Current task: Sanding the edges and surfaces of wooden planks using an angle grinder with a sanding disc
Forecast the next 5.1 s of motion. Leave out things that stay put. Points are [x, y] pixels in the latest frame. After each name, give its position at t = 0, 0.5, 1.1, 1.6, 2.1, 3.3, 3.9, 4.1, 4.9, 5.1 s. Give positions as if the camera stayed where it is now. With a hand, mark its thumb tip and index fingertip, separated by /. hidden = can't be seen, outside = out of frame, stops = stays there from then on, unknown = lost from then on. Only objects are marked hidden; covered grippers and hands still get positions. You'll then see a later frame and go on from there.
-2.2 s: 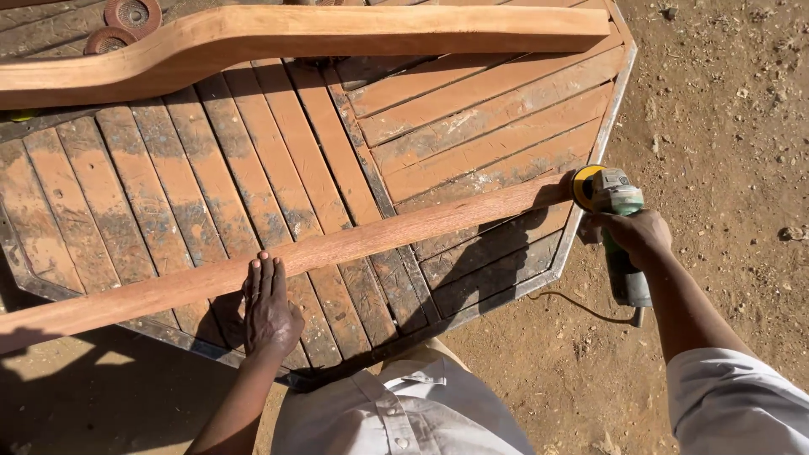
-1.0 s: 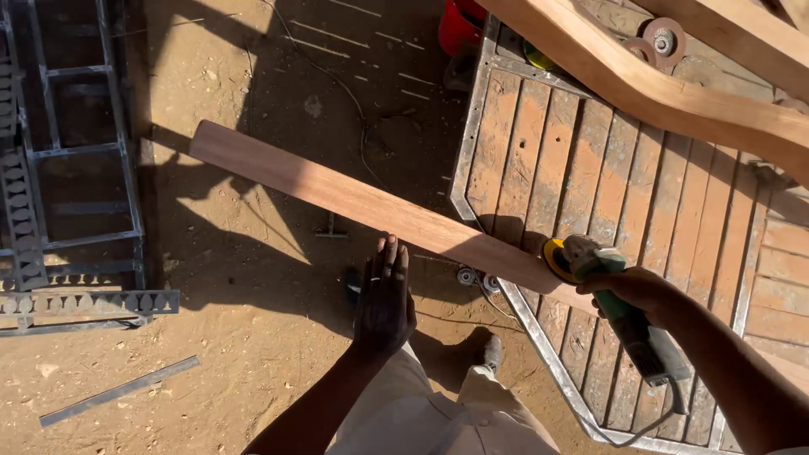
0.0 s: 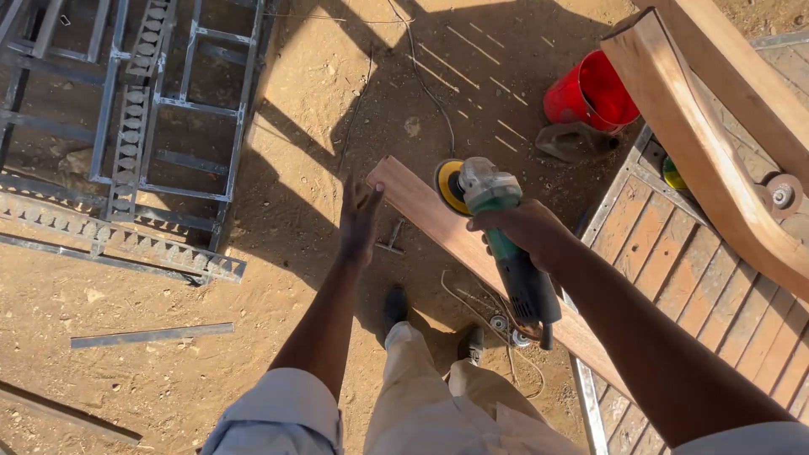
green angle grinder with yellow sanding disc: [499, 230] [669, 407] outside outside outside outside [586, 288] [500, 215] [619, 388] outside
long straight wooden plank: [556, 318] [588, 324] [575, 323] [630, 372] [636, 386] [549, 302] [549, 302] [549, 302] [615, 350] [602, 333]
left hand: [384, 173]/[355, 162] [414, 149]/[385, 153] [640, 379]/[622, 331] [680, 443]/[714, 415] [680, 454]/[711, 423] [572, 384]/[590, 353] [365, 270]/[351, 235] [352, 285]/[335, 252] [435, 185]/[426, 184] [443, 174]/[401, 199]
right hand: [467, 223]/[483, 228] [640, 406]/[649, 415] outside outside outside outside [554, 282]/[564, 285] [466, 207]/[480, 210] [587, 374]/[592, 379] outside

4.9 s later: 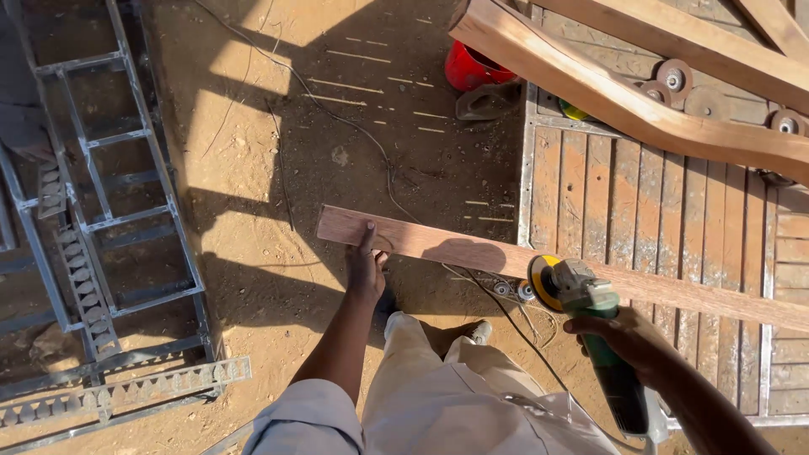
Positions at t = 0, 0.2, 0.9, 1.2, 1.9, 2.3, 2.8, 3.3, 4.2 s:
green angle grinder with yellow sanding disc: [599, 331] [676, 394] outside outside outside outside outside [738, 317] [371, 174]
long straight wooden plank: [600, 278] [578, 270] [526, 251] [546, 260] [530, 308] [537, 314] [510, 301] [494, 267] [494, 267]
left hand: [372, 224]/[365, 224] [374, 211]/[350, 247] [569, 280]/[574, 244] [639, 293]/[672, 251] [624, 316]/[651, 286] [663, 319]/[698, 285] [647, 315]/[652, 275] [536, 298]/[502, 265] [371, 333]/[331, 312]
right hand: [569, 331]/[576, 332] [644, 383]/[651, 399] outside outside outside outside outside [714, 317]/[714, 315] [340, 185]/[353, 178]

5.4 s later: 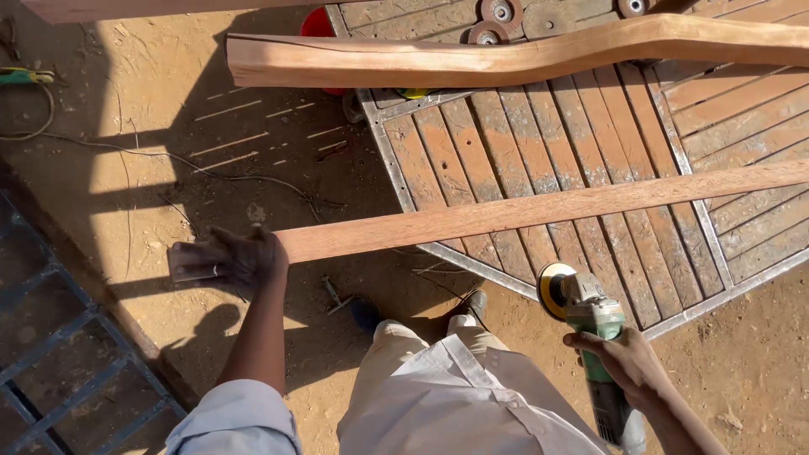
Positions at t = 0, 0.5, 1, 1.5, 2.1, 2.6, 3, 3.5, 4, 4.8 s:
green angle grinder with yellow sanding disc: [597, 344] [705, 328] outside outside outside [689, 225] [468, 223] [202, 213] [341, 229] [667, 311]
long straight wooden plank: [531, 211] [482, 218] [496, 245] [515, 257] [500, 257] [473, 226] stops
left hand: [253, 228]/[206, 228] [530, 251]/[537, 215] [538, 252]/[544, 214] [556, 265]/[572, 221] [564, 261]/[555, 226] [459, 293]/[429, 265] [302, 374]/[258, 360] [306, 421]/[262, 419] [267, 360]/[225, 346] [615, 356]/[593, 320]
right hand: [568, 341]/[583, 351] [675, 317]/[682, 318] outside outside outside [659, 234]/[663, 230] [439, 238]/[449, 235] [171, 235]/[189, 229] [322, 247]/[331, 238] [642, 314]/[633, 290]

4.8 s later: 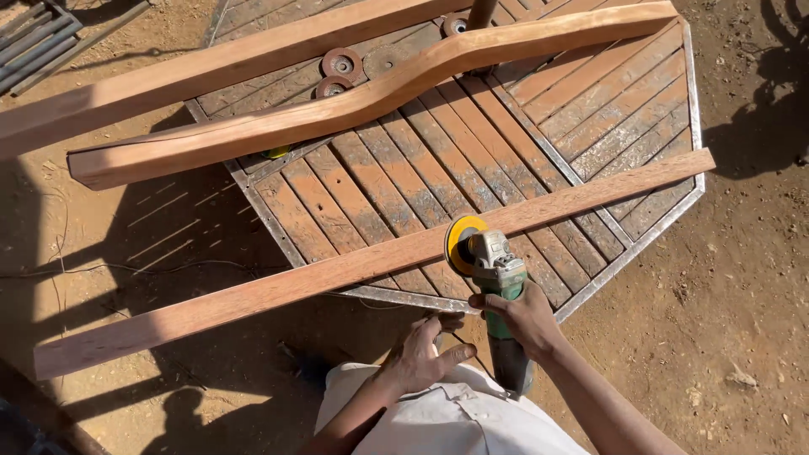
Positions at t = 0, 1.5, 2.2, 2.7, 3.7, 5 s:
green angle grinder with yellow sanding disc: [499, 293] [521, 223] [617, 203] [616, 205] [598, 201] [594, 193]
left hand: [472, 349]/[464, 319] [506, 298]/[487, 303] [602, 275]/[600, 269] [613, 273]/[594, 270] [605, 263]/[581, 243] [606, 259]/[585, 247]
right hand: [472, 303]/[471, 282] [506, 209]/[503, 215] [599, 205]/[592, 195] [608, 211]/[603, 205] [592, 210]/[585, 200] [589, 205]/[579, 200]

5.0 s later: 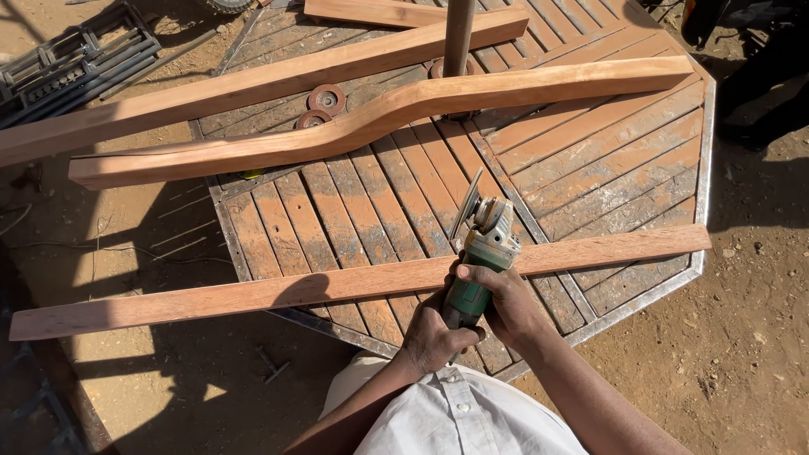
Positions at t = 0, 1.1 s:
green angle grinder with yellow sanding disc: [478, 260] [348, 193]
left hand: [479, 333]/[468, 316] [313, 275]/[326, 242]
right hand: [459, 273]/[460, 265] [328, 184]/[331, 189]

